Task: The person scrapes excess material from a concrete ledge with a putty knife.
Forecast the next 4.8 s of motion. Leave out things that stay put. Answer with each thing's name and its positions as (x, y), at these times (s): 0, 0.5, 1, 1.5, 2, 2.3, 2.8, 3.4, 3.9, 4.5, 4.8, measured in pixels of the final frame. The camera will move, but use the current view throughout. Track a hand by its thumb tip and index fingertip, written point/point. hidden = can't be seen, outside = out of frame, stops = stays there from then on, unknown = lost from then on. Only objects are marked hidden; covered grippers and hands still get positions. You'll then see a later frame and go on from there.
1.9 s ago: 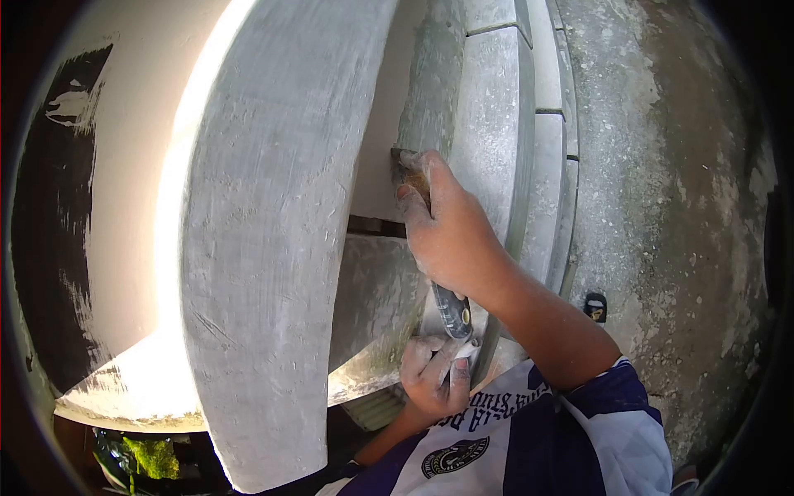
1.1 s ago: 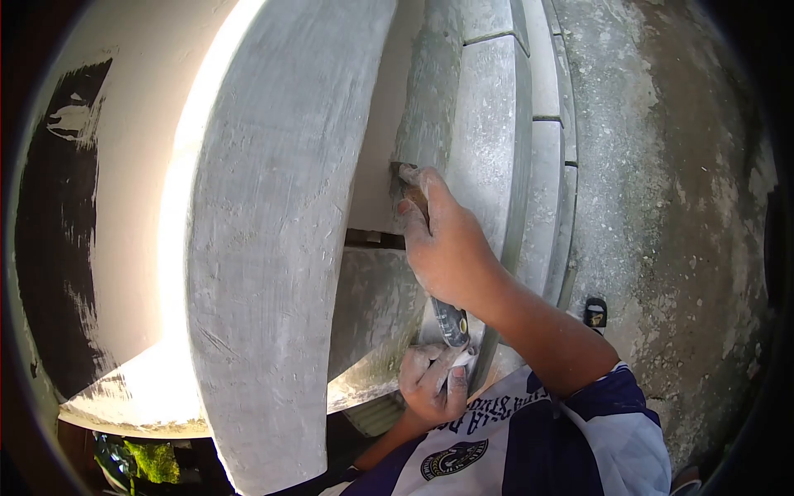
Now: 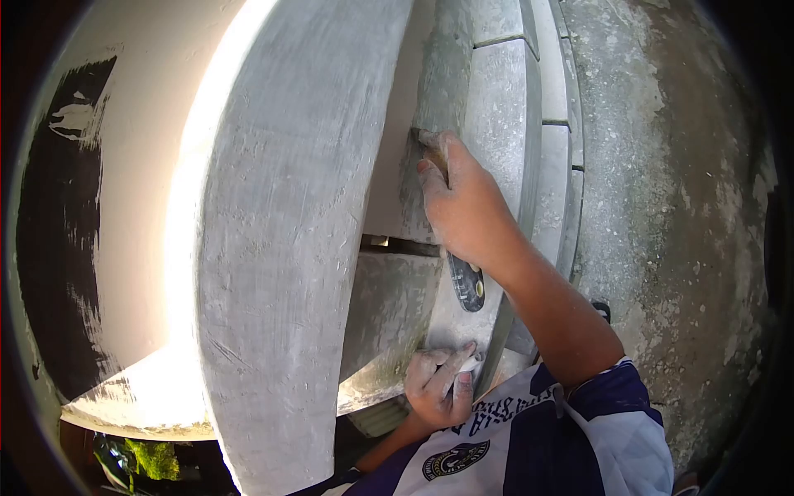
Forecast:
putty knife with dark handle: (450, 221) (453, 215) (452, 223) (451, 202) (451, 218) (451, 205) (450, 208) (447, 217) (448, 181) (452, 148) (450, 156)
right hand: (430, 168)/(436, 139) (432, 162)/(440, 133) (429, 168)/(438, 140) (431, 156)/(434, 134) (431, 164)/(436, 133) (429, 158)/(435, 132) (430, 159)/(431, 136) (431, 161)/(434, 127) (428, 127)/(436, 105) (431, 98)/(436, 89) (434, 107)/(436, 94)

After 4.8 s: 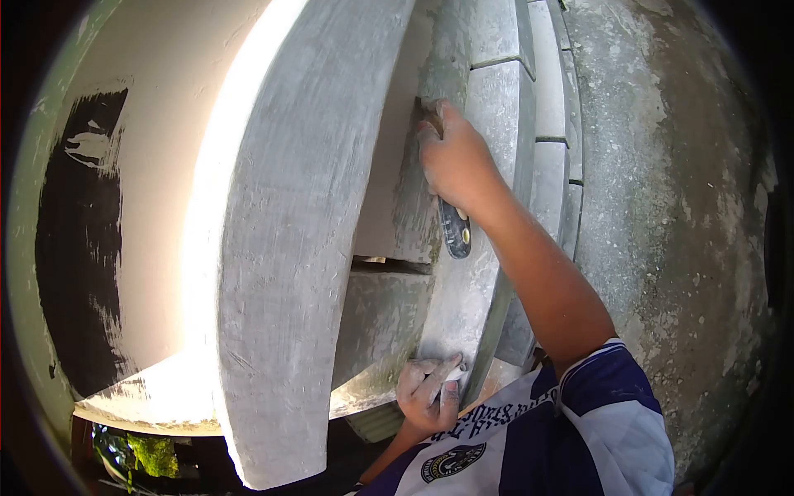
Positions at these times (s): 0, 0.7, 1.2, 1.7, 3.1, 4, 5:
putty knife with dark handle: (442, 181) (441, 269) (431, 303) (426, 307) (444, 322) (473, 335) (447, 361)
small white folded scrap: (453, 374) (453, 374) (443, 389) (441, 391) (451, 379) (457, 375) hidden
right hand: (426, 135)/(431, 120) (417, 225)/(419, 193) (404, 258)/(413, 231) (400, 261)/(411, 233) (417, 286)/(421, 260) (477, 355)/(474, 327) (420, 309)/(428, 301)

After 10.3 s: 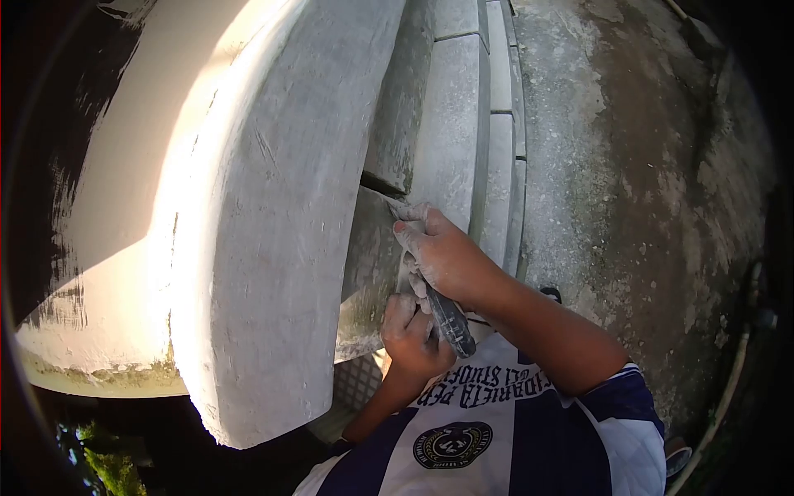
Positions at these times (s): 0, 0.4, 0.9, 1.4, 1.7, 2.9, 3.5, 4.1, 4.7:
right hand: (396, 226)/(403, 226) (393, 231)/(398, 222) (381, 233)/(390, 218) (388, 237)/(391, 221) (390, 239)/(394, 221) (392, 222)/(402, 216) (399, 232)/(416, 219) stops

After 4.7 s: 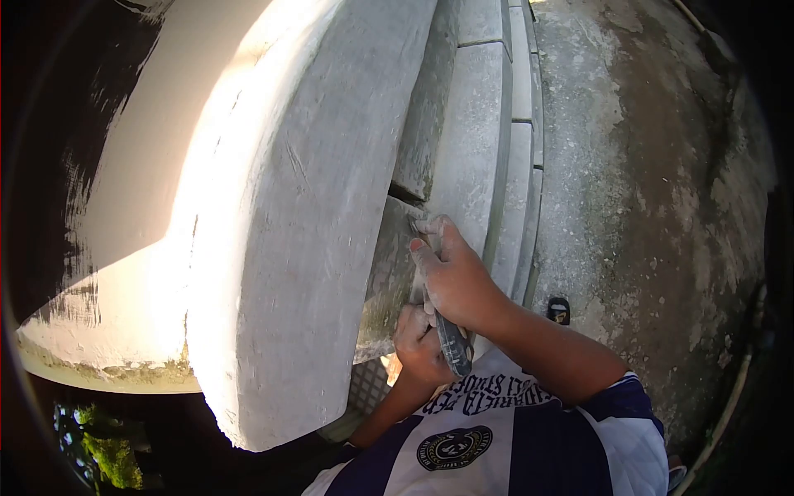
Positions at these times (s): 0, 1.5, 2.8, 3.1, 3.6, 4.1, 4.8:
putty knife with dark handle: (439, 301) (437, 300) (440, 279) (439, 294) (441, 291) (439, 290) (437, 298)
right hand: (414, 243)/(425, 235) (412, 234)/(418, 226) (417, 220)/(424, 220) (412, 235)/(422, 242) (414, 231)/(429, 228) (414, 235)/(430, 226) (407, 243)/(414, 235)

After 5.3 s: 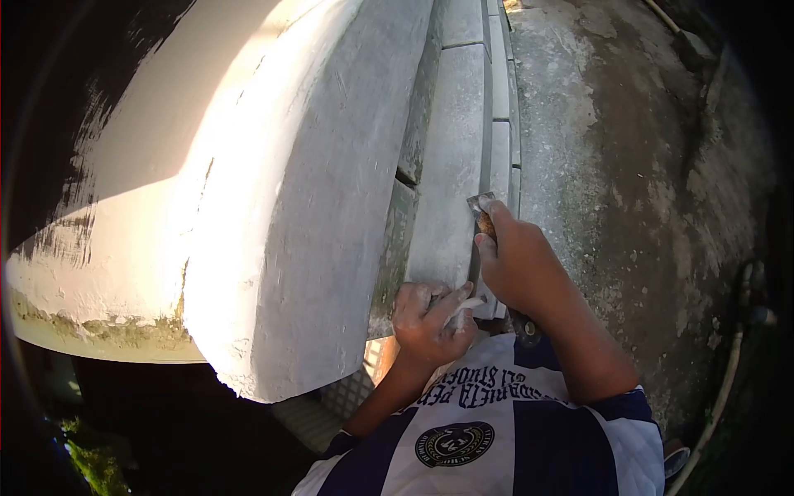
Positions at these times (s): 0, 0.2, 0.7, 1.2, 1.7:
putty knife with dark handle: (501, 263) (503, 263) (502, 235) (500, 236) (495, 272)
small white folded scrap: (462, 311) (464, 312) (465, 309) (464, 307) (460, 295)
right hand: (490, 242)/(493, 205) (488, 238)/(488, 216) (490, 211)/(489, 181) (490, 214)/(486, 182) (477, 253)/(479, 223)

